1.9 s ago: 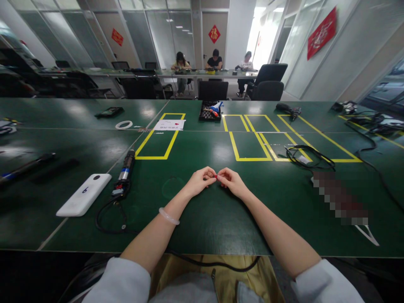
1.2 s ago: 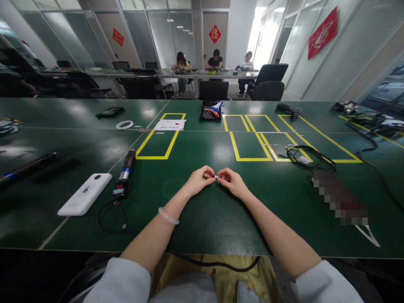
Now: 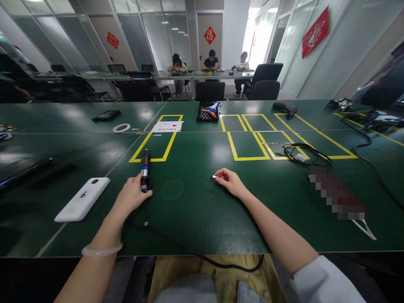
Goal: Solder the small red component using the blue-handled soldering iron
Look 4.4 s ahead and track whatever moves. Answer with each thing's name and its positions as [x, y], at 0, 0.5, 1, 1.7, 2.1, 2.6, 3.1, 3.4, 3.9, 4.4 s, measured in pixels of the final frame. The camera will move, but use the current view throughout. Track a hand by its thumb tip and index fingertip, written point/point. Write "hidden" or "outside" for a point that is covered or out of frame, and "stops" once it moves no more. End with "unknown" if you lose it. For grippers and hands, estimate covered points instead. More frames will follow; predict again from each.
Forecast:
blue and black corded soldering iron: [145, 172] [201, 166] [206, 167] [206, 164] [190, 167] [133, 175] [129, 175] stops
left hand: [152, 189]/[144, 176] [208, 187]/[202, 169] [214, 188]/[208, 169] [215, 178]/[206, 163] [194, 182]/[188, 166] [137, 189]/[129, 177] [135, 187]/[129, 190] [161, 178]/[159, 178] [216, 177]/[218, 172] [215, 178]/[213, 180]

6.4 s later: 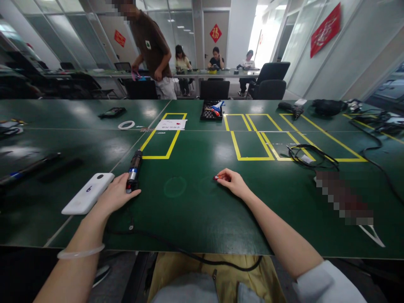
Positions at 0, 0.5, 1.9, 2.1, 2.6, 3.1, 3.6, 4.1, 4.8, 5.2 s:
blue and black corded soldering iron: [133, 173] [166, 166] [210, 163] [209, 163] [176, 167] [126, 174] stops
left hand: [140, 189]/[133, 176] [173, 183]/[166, 168] [217, 180]/[217, 169] [215, 180]/[215, 170] [180, 186]/[181, 175] [132, 191]/[132, 179] [149, 178]/[146, 178] [221, 174]/[222, 167] [219, 180]/[217, 177] [217, 180]/[216, 177]

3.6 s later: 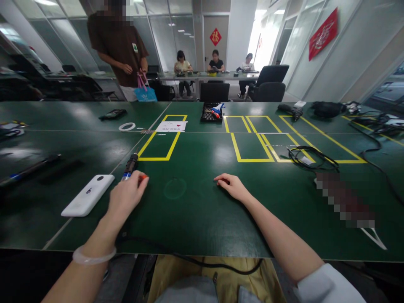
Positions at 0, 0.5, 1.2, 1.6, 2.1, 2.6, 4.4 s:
left hand: [150, 180]/[146, 179] [221, 175]/[222, 169] [219, 181]/[217, 178] stops

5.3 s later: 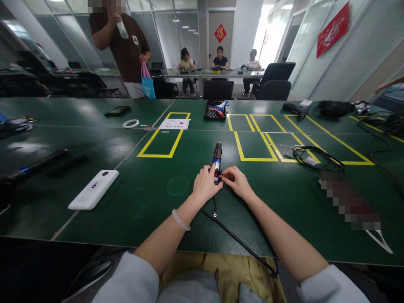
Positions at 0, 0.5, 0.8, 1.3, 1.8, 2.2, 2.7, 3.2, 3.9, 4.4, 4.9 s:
blue and black corded soldering iron: [217, 164] [217, 164] [214, 163] [163, 170] [133, 171] stops
left hand: [221, 182]/[216, 165] [225, 178]/[216, 163] [219, 178]/[212, 162] [166, 184]/[159, 171] [136, 186]/[129, 180] [177, 168]/[178, 168] [220, 170]/[222, 170] [222, 179]/[220, 176] [220, 177]/[220, 182] [220, 176]/[220, 175] [179, 181]/[179, 170]

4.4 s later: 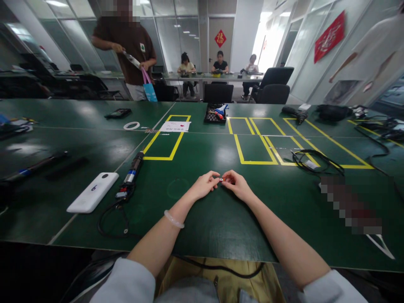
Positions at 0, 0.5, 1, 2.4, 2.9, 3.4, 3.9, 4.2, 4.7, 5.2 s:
blue and black corded soldering iron: [132, 175] [132, 175] [131, 175] [217, 166] [217, 167] [207, 167] [142, 175] [129, 176] stops
left hand: [220, 179]/[221, 178] [180, 185]/[179, 173] [130, 197]/[124, 184] [221, 191]/[218, 170] [226, 184]/[218, 169] [210, 185]/[206, 168] [145, 190]/[139, 177] [134, 191]/[128, 185] [181, 175]/[181, 173] [223, 178]/[224, 172]

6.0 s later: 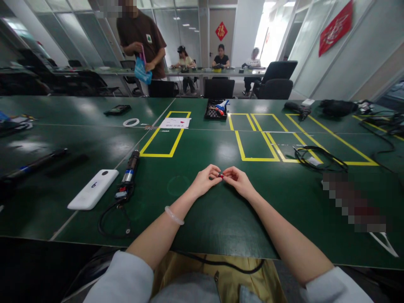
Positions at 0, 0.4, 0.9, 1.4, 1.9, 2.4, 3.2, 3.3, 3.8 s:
blue and black corded soldering iron: [129, 174] [129, 174] [129, 174] [128, 175] [151, 169] [218, 162] [220, 165] stops
left hand: [222, 179]/[220, 174] [222, 178]/[221, 176] [204, 173]/[207, 169] [131, 193]/[123, 181] [161, 187]/[153, 174] [220, 184]/[218, 166] [225, 184]/[221, 166] [224, 183]/[220, 165] [221, 182]/[219, 165]
right hand: [223, 178]/[224, 175] [224, 179]/[223, 176] [223, 181]/[223, 177] [222, 181]/[222, 177] [222, 181]/[222, 178] [226, 178]/[227, 175] [224, 180]/[225, 182] [224, 180]/[222, 181] [221, 182]/[218, 182]

